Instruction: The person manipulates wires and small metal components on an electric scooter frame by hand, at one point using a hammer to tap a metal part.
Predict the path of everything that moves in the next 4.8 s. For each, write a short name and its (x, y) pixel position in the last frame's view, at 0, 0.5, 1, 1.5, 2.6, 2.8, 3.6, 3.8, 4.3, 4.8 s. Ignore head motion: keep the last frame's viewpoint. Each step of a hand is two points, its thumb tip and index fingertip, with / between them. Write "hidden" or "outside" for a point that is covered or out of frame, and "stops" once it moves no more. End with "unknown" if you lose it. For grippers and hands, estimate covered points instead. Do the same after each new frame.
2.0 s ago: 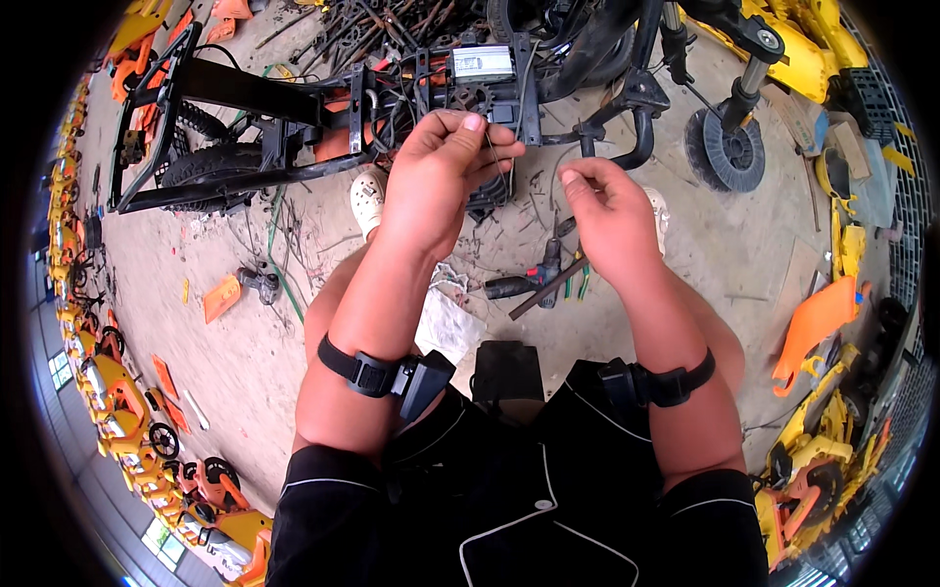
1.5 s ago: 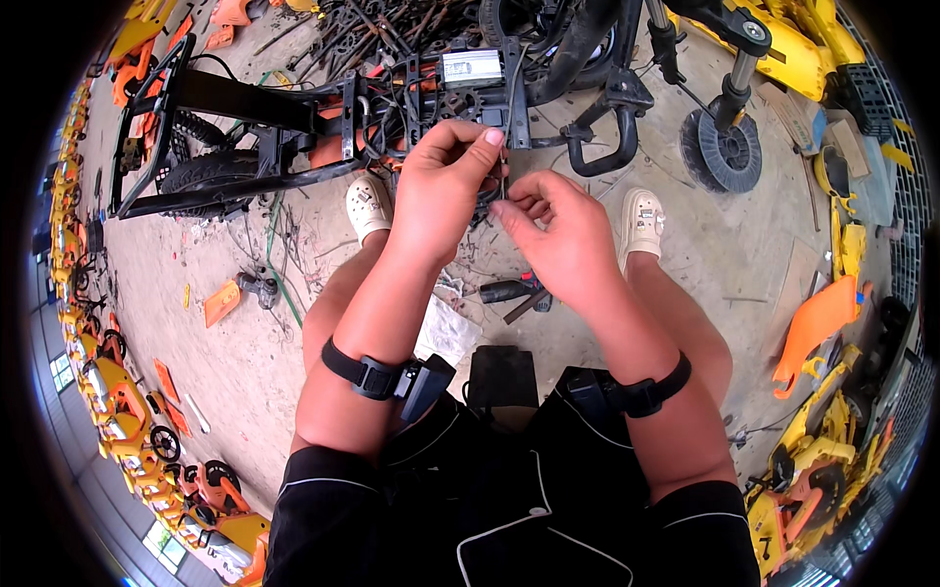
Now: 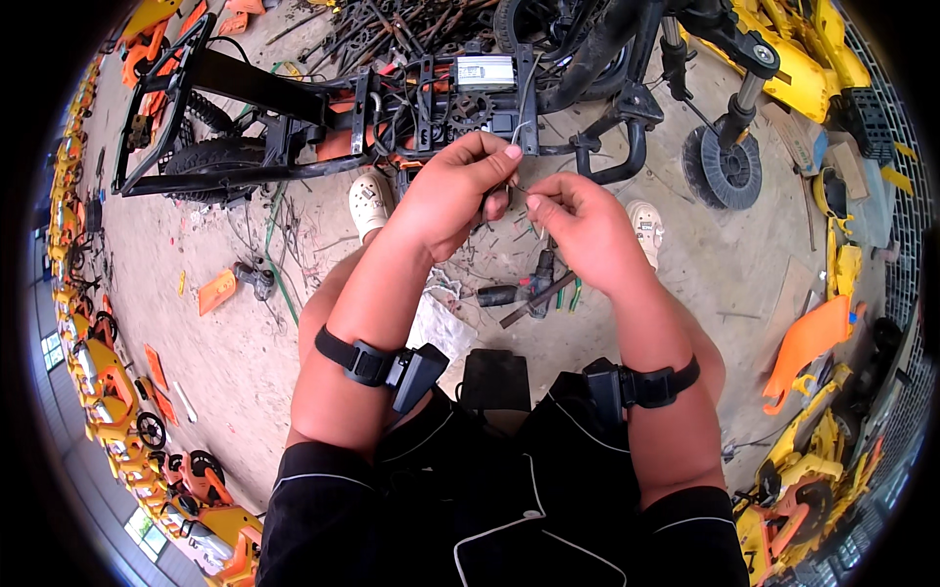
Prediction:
thin grey-white wire: (514, 185) (518, 187) (487, 157) (516, 173) (532, 188) (532, 195) (513, 188) (513, 189) (506, 184) (504, 162)
left hand: (514, 149)/(513, 161) (521, 172)/(515, 178) (490, 154)/(488, 161) (517, 187)/(508, 189) (532, 178)/(529, 183) (530, 181)/(526, 187) (504, 153)/(501, 158) (501, 149)/(499, 155) (492, 143)/(490, 150) (499, 140)/(497, 146)
right hand: (536, 202)/(534, 196) (579, 202)/(571, 190) (586, 238)/(597, 204) (600, 174)/(576, 147) (533, 202)/(529, 214) (534, 206)/(528, 219) (529, 224)/(529, 238) (530, 227)/(529, 242) (533, 238)/(531, 255) (561, 196)/(560, 174)

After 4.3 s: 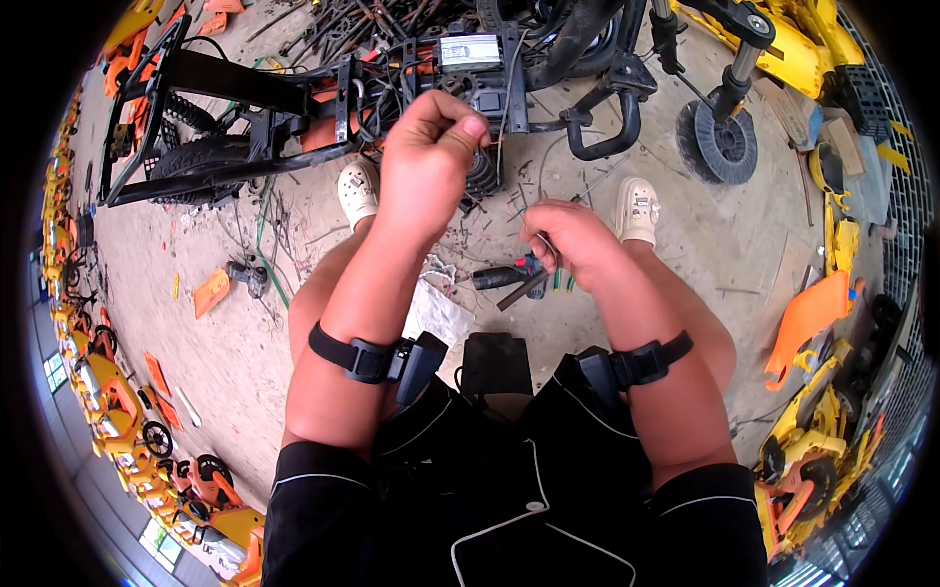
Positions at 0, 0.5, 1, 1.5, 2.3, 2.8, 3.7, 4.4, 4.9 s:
thin grey-white wire: (496, 161) (493, 138) (469, 167) (471, 156) (490, 156) (490, 156) (490, 163) (479, 168) (467, 162)
left hand: (479, 119)/(477, 126) (486, 115)/(485, 121) (469, 118)/(473, 128) (464, 114)/(473, 124) (480, 121)/(482, 129) (486, 124)/(486, 133) (485, 130)/(482, 138) (465, 124)/(465, 131) (443, 100)/(443, 107)
right hand: (527, 216)/(526, 234) (554, 171)/(552, 150) (575, 174)/(572, 146) (506, 192)/(502, 167) (504, 185)/(487, 200) (501, 188)/(487, 200) (504, 208)/(499, 228) (508, 225)/(505, 246) (511, 214)/(492, 227)

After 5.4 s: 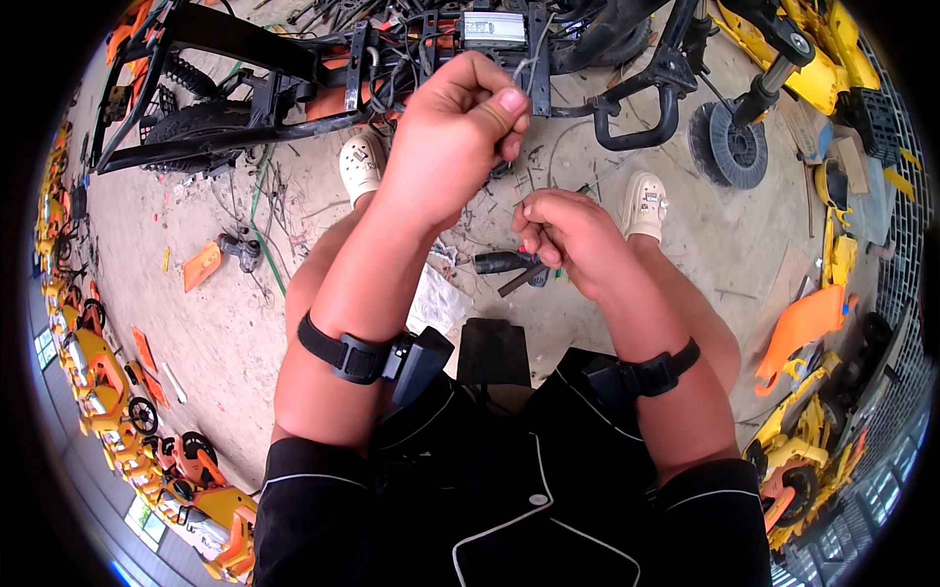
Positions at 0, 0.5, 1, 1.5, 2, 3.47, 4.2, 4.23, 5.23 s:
thin grey-white wire: (520, 139) (518, 146) (517, 155) (506, 160) (489, 155) (552, 173) (518, 170) (517, 170) (506, 150)
left hand: (520, 92)/(516, 101) (516, 97)/(514, 106) (517, 106)/(514, 113) (494, 106)/(492, 114) (469, 87)/(464, 93) (528, 118)/(529, 130) (505, 101)/(507, 117) (503, 101)/(506, 116) (492, 109)/(480, 122)
right hand: (535, 210)/(520, 226) (532, 211)/(522, 232) (537, 221)/(529, 239) (544, 231)/(540, 250) (549, 242)/(546, 262) (623, 194)/(614, 156) (574, 228)/(565, 216) (574, 227)/(565, 216) (563, 229)/(560, 235)

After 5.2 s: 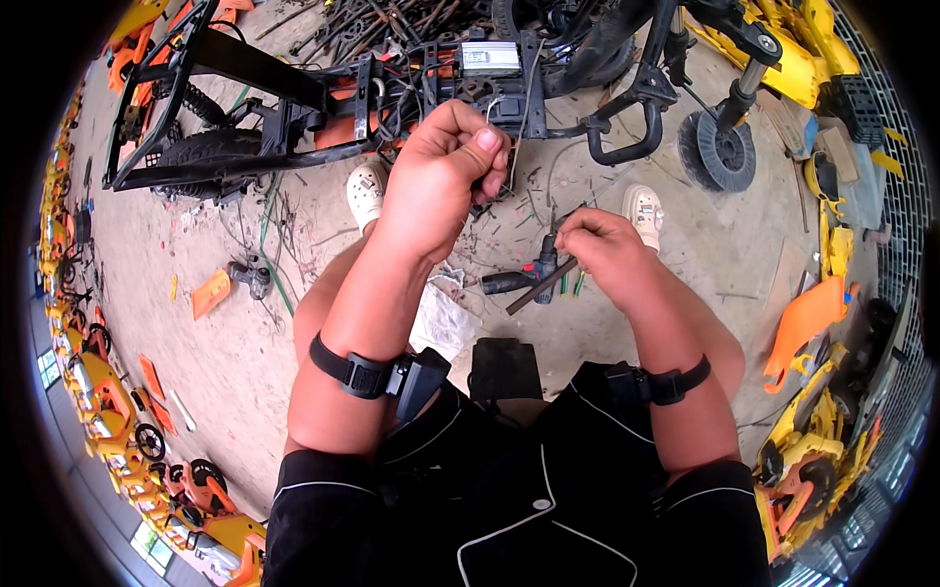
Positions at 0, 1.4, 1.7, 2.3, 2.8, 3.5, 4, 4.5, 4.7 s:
thin grey-white wire: (511, 169) (487, 170) (447, 153) (574, 159) (600, 188) (642, 172) (669, 194) (663, 167) (661, 175)
left hand: (499, 132)/(489, 144) (452, 116)/(448, 122) (389, 90)/(391, 97) (542, 159)/(553, 159) (590, 192)/(587, 181) (588, 203)/(588, 216) (591, 244)/(590, 257) (571, 209)/(571, 224) (567, 208)/(565, 223)
right hand: (566, 239)/(563, 245) (578, 243)/(576, 255) (594, 265)/(595, 269) (641, 213)/(631, 222) (607, 184)/(599, 168) (712, 139)/(699, 137) (749, 149)/(739, 146) (756, 153)/(744, 149) (756, 154)/(745, 150)

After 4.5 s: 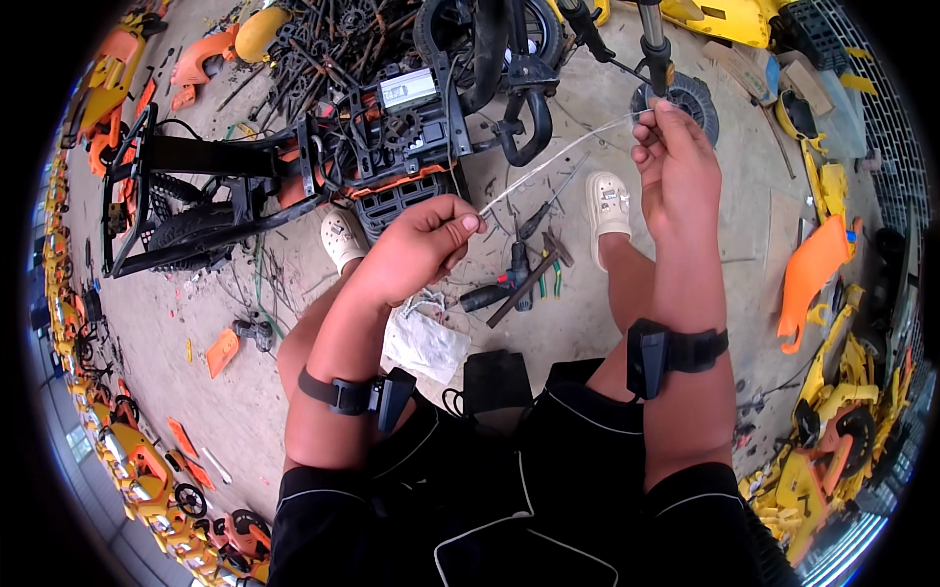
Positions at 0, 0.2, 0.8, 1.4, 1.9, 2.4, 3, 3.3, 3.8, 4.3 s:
thin grey-white wire: (558, 154) (557, 163) (508, 124) (420, 171) (425, 158) (476, 150) (487, 186) (492, 191) (500, 177) (505, 168)
left hand: (475, 222)/(481, 237) (469, 223)/(474, 237) (459, 193)/(474, 203) (457, 179)/(477, 175) (444, 179)/(462, 169) (469, 197)/(471, 201) (440, 206)/(445, 202) (443, 207)/(444, 200) (454, 207)/(451, 197) (458, 199)/(455, 193)
right hand: (664, 105)/(654, 105) (665, 106)/(655, 106) (621, 114)/(615, 110) (482, 178)/(484, 170) (466, 193)/(470, 175) (477, 173)/(484, 158) (524, 177)/(534, 182) (540, 185)/(544, 193) (581, 136)/(578, 161) (595, 128)/(582, 146)

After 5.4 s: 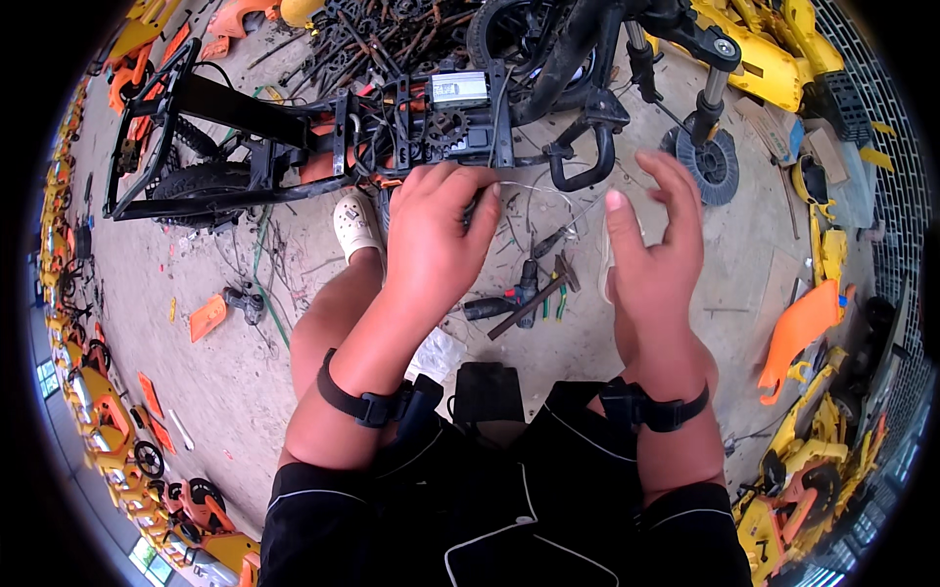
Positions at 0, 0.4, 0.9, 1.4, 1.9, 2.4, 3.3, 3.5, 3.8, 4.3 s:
thin grey-white wire: (536, 194) (505, 213) (517, 216) (511, 209) (524, 215) (507, 199) (538, 190) (546, 194) (546, 203) (520, 218)
left hand: (492, 194)/(490, 184) (493, 219)/(489, 216) (477, 217)/(474, 217) (471, 210)/(466, 205) (475, 217)/(476, 210) (456, 203)/(454, 196) (526, 208)/(530, 206) (532, 218)/(538, 212) (533, 234)/(543, 224) (520, 227)/(527, 224)
right hand: (611, 195)/(628, 163) (532, 235)/(529, 212) (567, 229)/(559, 231) (584, 224)/(574, 217) (572, 224)/(569, 209) (575, 213)/(569, 214) (540, 211)/(531, 221) (545, 215)/(533, 231) (544, 225)/(535, 245) (530, 233)/(533, 228)

